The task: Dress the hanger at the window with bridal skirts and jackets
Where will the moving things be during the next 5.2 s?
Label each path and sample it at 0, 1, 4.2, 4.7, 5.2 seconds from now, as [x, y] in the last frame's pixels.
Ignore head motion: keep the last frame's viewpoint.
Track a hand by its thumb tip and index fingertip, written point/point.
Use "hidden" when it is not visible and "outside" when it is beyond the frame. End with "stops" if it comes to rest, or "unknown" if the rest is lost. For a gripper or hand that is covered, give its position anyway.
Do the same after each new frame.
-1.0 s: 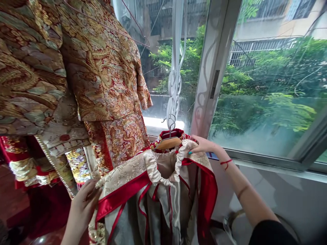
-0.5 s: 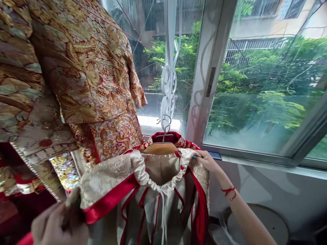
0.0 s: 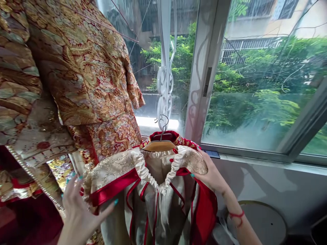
cream drawstring skirt with red trim: [156, 197] [160, 199] [154, 205] [155, 213] [155, 206]
left hand: [120, 193]/[91, 176] [93, 192]/[87, 187] unknown
right hand: [194, 168]/[195, 149] [191, 160]/[188, 151] [151, 167]/[156, 171] [150, 164]/[154, 170] [150, 169]/[155, 176]

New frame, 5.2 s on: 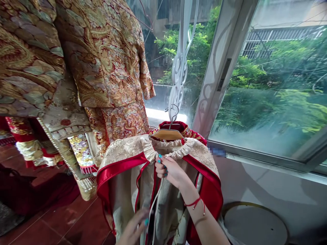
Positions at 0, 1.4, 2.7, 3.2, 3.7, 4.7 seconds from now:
cream drawstring skirt with red trim: [158, 187] [165, 182] [165, 186] [162, 186] [164, 186] [166, 185]
left hand: [149, 211]/[153, 203] [165, 189]/[167, 197] unknown
right hand: [156, 155]/[160, 162] [169, 177]/[170, 181] [185, 168]/[180, 168] [203, 163]/[198, 163] [188, 166]/[184, 163] [187, 170]/[182, 171]

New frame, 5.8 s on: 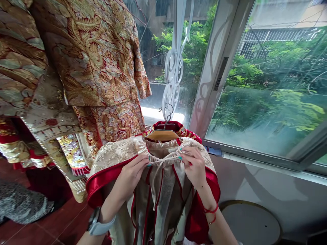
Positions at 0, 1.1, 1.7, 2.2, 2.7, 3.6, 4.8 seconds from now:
cream drawstring skirt with red trim: [158, 191] [160, 191] [158, 191] [158, 191] [155, 188] [153, 181] [151, 186]
left hand: [147, 163]/[152, 162] [150, 171]/[148, 171] [149, 169]/[150, 171] [148, 169]/[146, 172] [146, 168]/[144, 173] [184, 141]/[186, 134] [185, 147]/[186, 142]
right hand: [184, 154]/[177, 156] [190, 155]/[184, 168] [194, 159]/[197, 164] [193, 163]/[197, 169] [199, 164]/[202, 168] [210, 172]/[204, 156] [225, 196]/[222, 189]

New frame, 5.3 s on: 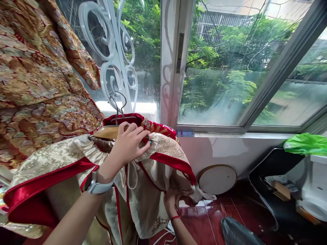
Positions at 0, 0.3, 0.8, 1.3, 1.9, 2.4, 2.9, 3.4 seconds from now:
cream drawstring skirt with red trim: [120, 194] [120, 192] [122, 192] [124, 193] [128, 194] [128, 194] [129, 193] [135, 184]
left hand: [149, 141]/[150, 135] [149, 139]/[151, 133] [148, 139]/[152, 134] [30, 155]/[29, 145] [39, 187]/[19, 174] outside [28, 228]/[22, 202] [60, 205]/[40, 192]

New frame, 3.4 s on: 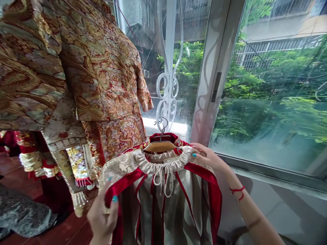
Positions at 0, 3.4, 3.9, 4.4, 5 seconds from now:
cream drawstring skirt with red trim: [161, 197] [174, 197] [166, 214] [159, 213] [159, 210]
gold sequined bridal jacket: hidden outside [29, 243] [57, 202] [90, 210]
right hand: [192, 154]/[186, 145] [141, 223]/[133, 215] [124, 168]/[127, 155] [120, 170]/[123, 164] [128, 158]/[112, 154]

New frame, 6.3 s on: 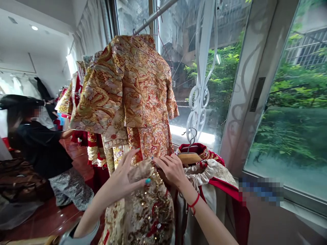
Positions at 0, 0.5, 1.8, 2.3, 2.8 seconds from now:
cream drawstring skirt with red trim: [212, 197] [212, 197] [212, 197] [212, 197] [221, 206]
gold sequined bridal jacket: [143, 208] [150, 209] [170, 202] [166, 200] [161, 199]
left hand: [147, 174]/[141, 155] [155, 173]/[158, 162] [166, 171]/[165, 171] unknown
right hand: [157, 164]/[153, 158] [158, 182]/[163, 188] [198, 164]/[196, 166] [205, 156]/[203, 149] [222, 164]/[217, 157]

